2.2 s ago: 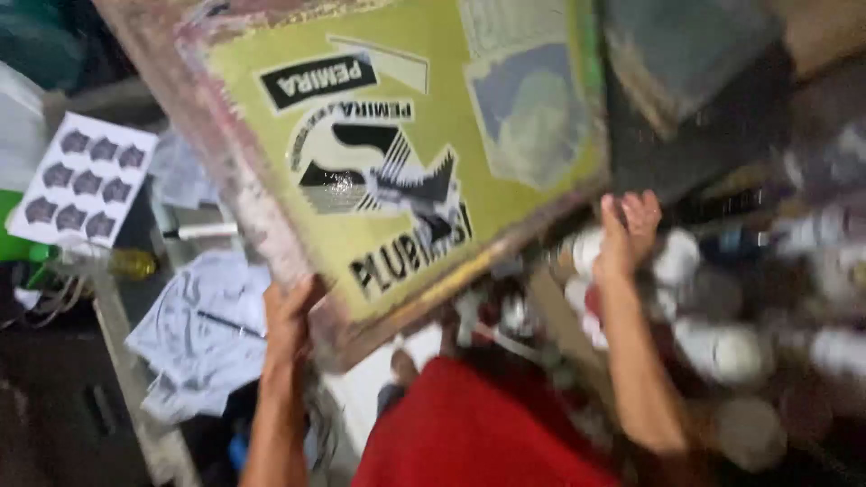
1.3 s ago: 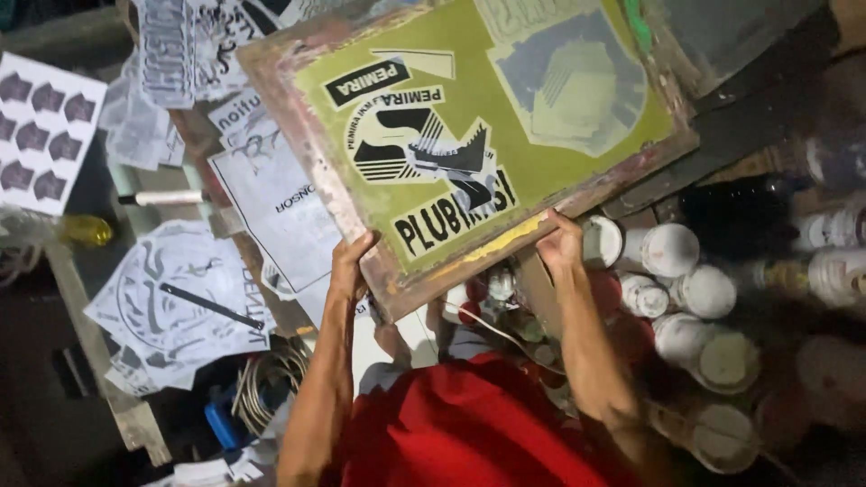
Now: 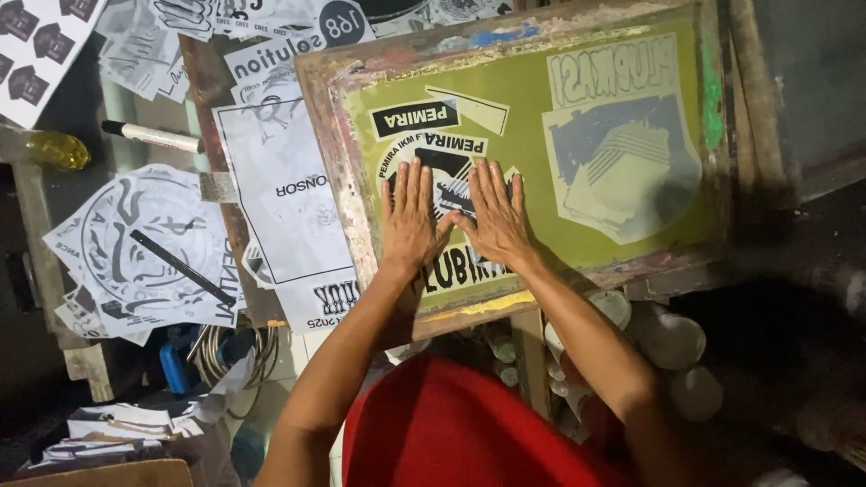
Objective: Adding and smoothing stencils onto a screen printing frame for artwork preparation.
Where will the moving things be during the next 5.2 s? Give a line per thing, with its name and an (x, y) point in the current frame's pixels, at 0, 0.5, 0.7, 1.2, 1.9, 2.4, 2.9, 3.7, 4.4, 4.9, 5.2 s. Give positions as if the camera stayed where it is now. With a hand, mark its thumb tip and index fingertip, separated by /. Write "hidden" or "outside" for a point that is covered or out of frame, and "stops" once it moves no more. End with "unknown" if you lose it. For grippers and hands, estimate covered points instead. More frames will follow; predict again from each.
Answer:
curved jagged black stencil: (457, 198) (457, 198) (457, 198) (457, 198) (457, 198) (457, 198) (457, 198) (479, 195) (483, 196) (489, 181) (478, 194)
narrow stencil with thin line: (471, 110) (467, 107) (462, 102) (474, 100) (494, 79) stops
left hand: (460, 212)/(426, 165) (461, 205)/(414, 162) (460, 202)/(407, 162) (450, 210)/(404, 165) (427, 200)/(372, 166) (417, 208)/(375, 174) (406, 207)/(365, 175) (387, 237)/(345, 208) (383, 238)/(344, 210) (386, 236)/(349, 205) (457, 212)/(454, 205)
right hand: (451, 216)/(470, 171) (497, 112)/(499, 108) (491, 107)/(491, 97) (507, 98)/(493, 97) (490, 179)/(489, 179) (489, 185)/(489, 181) (485, 189)/(484, 183) (505, 172)/(503, 166) (511, 176)/(510, 172) (534, 177)/(525, 175) (542, 170)/(534, 164)

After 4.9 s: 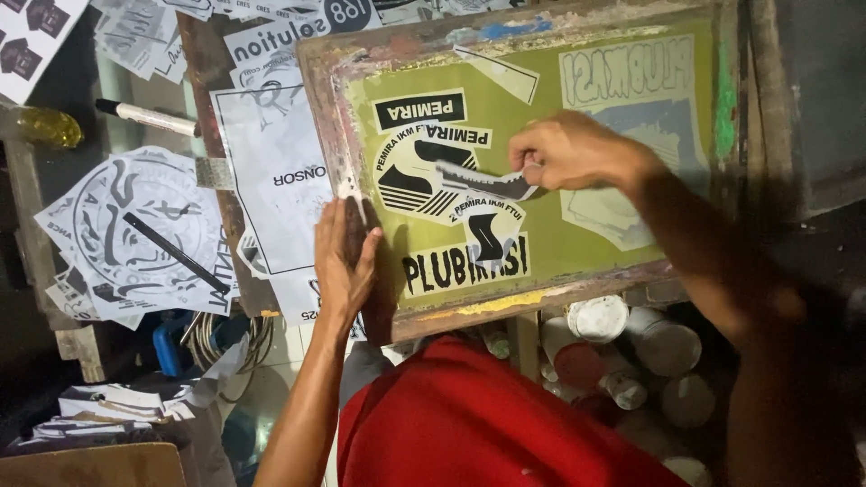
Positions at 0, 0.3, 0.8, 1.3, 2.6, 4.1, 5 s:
PLUBIKASI text stencil: (465, 265) (465, 265) (465, 265) (465, 265) (465, 265) (463, 258) (430, 245)
small S logo stencil: (486, 234) (486, 234) (486, 234) (486, 234) (482, 231) (511, 137) (511, 137)
curved jagged black stencil: (487, 181) (474, 197) (467, 195) (467, 200) (386, 99) stops
left hand: (379, 232)/(342, 199) (451, 213)/(449, 205) (454, 196)/(449, 193) (450, 201)/(447, 195) (338, 175)/(286, 157) (429, 322)/(405, 273) (350, 248)/(364, 244)
right hand: (534, 178)/(524, 176) (542, 175)/(533, 167) (543, 164)/(541, 138) (523, 209)/(526, 197) (510, 208)/(511, 202) (457, 296)/(451, 281) (535, 257)/(552, 219)

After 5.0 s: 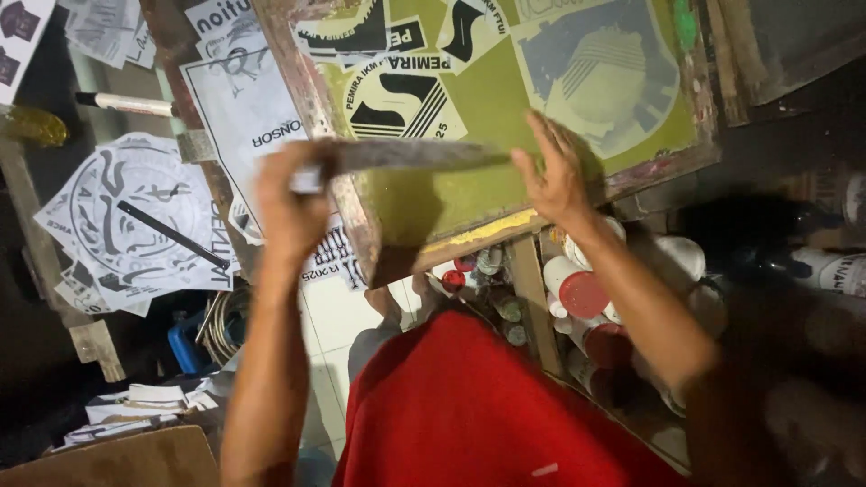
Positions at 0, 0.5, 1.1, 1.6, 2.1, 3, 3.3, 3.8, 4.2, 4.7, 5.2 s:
PLUBIKASI text stencil: (406, 154) (401, 192) (461, 183) stops
left hand: (330, 168)/(340, 154) (392, 211)/(376, 182) (411, 201)/(402, 181) (413, 209)/(404, 188) (370, 212)/(358, 191) (424, 221)/(415, 196) (425, 222)/(416, 194) (305, 212)/(281, 192) (418, 224)/(412, 204) (396, 226)/(386, 200) (218, 248)/(206, 249)
right hand: (511, 154)/(522, 115) (438, 202)/(410, 206) (522, 176)/(528, 161) (524, 184)/(533, 169) (525, 185)/(534, 172) (527, 192)/(529, 185) (527, 193)/(529, 186) (544, 198)/(546, 192) (528, 192)/(531, 190) (534, 195)/(535, 191) (534, 249)/(542, 238)

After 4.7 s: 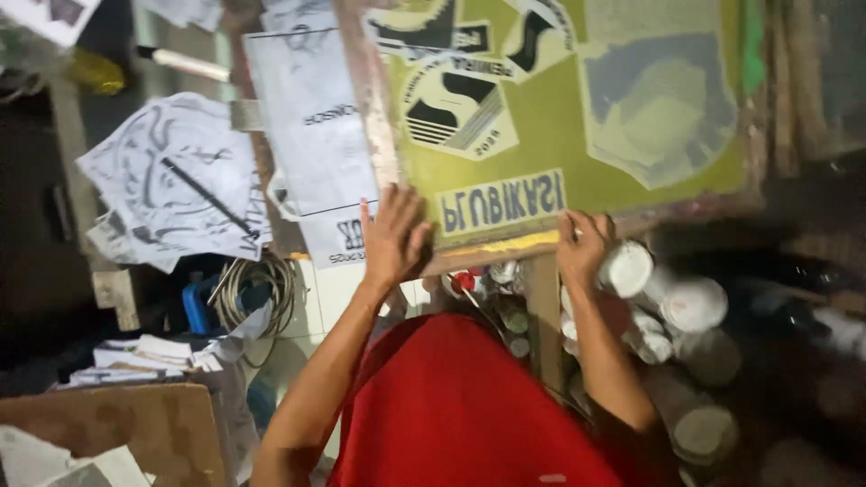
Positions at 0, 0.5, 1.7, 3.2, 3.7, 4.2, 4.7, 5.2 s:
flat black ruler strip: (212, 198) (208, 194) (436, 157) (584, 136) (489, 158) (417, 166) (598, 140) (592, 145)
left hand: (427, 225)/(421, 198) (242, 218)/(231, 217) (443, 226)/(443, 211) (449, 231)/(444, 213) (442, 232)/(442, 215) (404, 226)/(404, 205) (564, 252)/(558, 200) (564, 257)/(565, 218)
right hand: (567, 215)/(569, 211) (558, 269)/(568, 259) (450, 224)/(450, 215) (578, 206)/(579, 196) (493, 228)/(489, 218) (432, 233)/(430, 225) (622, 203)/(622, 195) (612, 207)/(615, 200)

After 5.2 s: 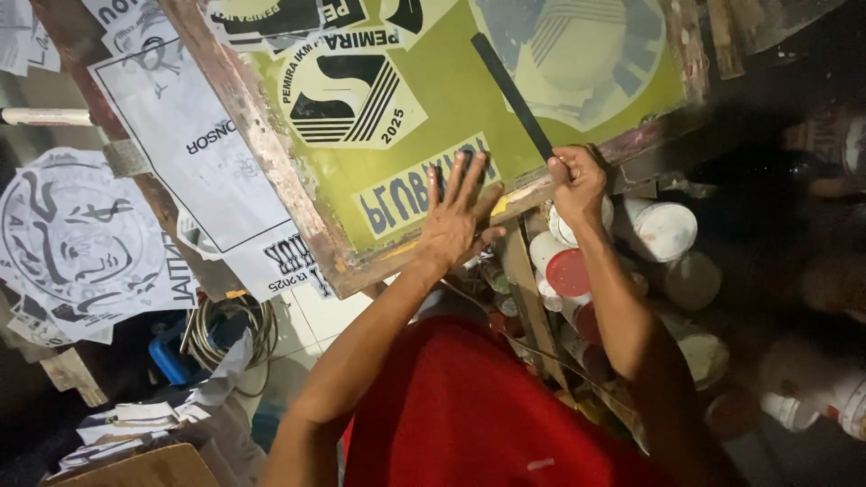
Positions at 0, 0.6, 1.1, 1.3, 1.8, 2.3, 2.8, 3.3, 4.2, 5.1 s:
large hexagonal 2025 logo stencil: (349, 95) (349, 95) (349, 95) (349, 95) (349, 95) (349, 95) (349, 95) (334, 80) (392, 164) (444, 136)
small PEMIRA text stencil: (363, 39) (363, 39) (363, 39) (363, 39) (363, 39) (363, 39) (363, 39) (363, 39) (319, 137) (308, 176)
flat black ruler strip: (514, 99) (511, 103) (482, 100) stops
left hand: (510, 232)/(503, 188) (468, 258)/(456, 211) (413, 267)/(382, 218) (426, 263)/(389, 209) (415, 257)/(382, 208) (395, 251)/(367, 215) (376, 244)/(359, 213) (355, 201)/(338, 172) (300, 134)/(313, 124) (327, 199)/(299, 187)
right hand: (555, 160)/(555, 152) (552, 160)/(554, 150) (484, 201)/(499, 174) (456, 206)/(476, 164) (454, 207)/(474, 164) (353, 164)/(354, 145) (350, 147)/(348, 145) (345, 120)/(330, 117) (438, 189)/(442, 166) (456, 142)/(468, 105)

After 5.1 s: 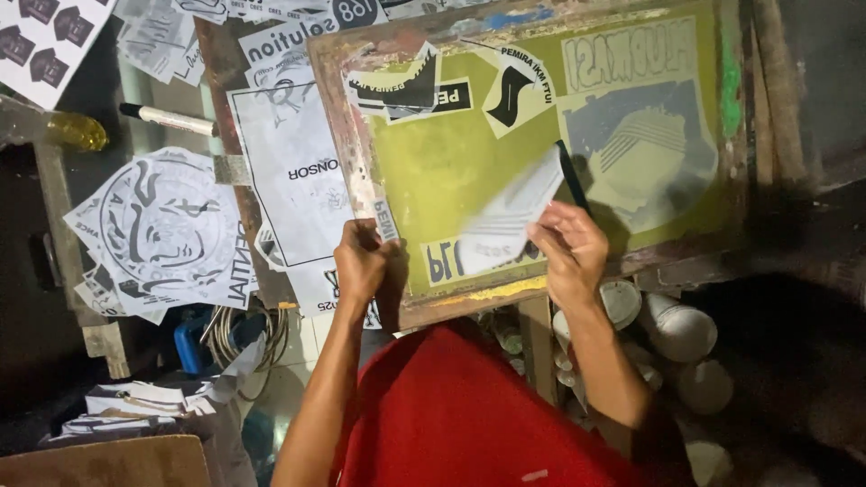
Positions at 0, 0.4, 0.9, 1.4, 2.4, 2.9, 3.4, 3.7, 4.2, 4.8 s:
large hexagonal 2025 logo stencil: (514, 216) (438, 172) (441, 174) (442, 174) (330, 232) (160, 330) (176, 305) (169, 300) (182, 288) (236, 236)
curved jagged black stencil: (395, 85) (395, 85) (395, 85) (395, 85) (395, 85) (392, 87) (395, 87) (440, 75) (487, 204) (487, 204)
black PEMIRA label stencil: (448, 97) (448, 97) (448, 97) (448, 97) (448, 97) (450, 95) (452, 93) (481, 137) (524, 206) (524, 206)
left hand: (398, 246)/(376, 230) (368, 225)/(364, 218) (405, 211)/(398, 190) (414, 222)/(403, 199) (280, 259)/(275, 254) (113, 363)/(108, 356) (123, 350)/(117, 346) (118, 344)/(115, 335) (138, 322)/(133, 315) (173, 233)/(166, 225)
right hand: (529, 228)/(547, 202) (460, 207)/(476, 189) (485, 175)/(503, 157) (491, 182)/(499, 168) (438, 189)/(440, 179) (429, 106)/(422, 117) (421, 118)/(397, 107) (458, 88)/(446, 76) (533, 150)/(538, 176) (553, 60)/(533, 67)

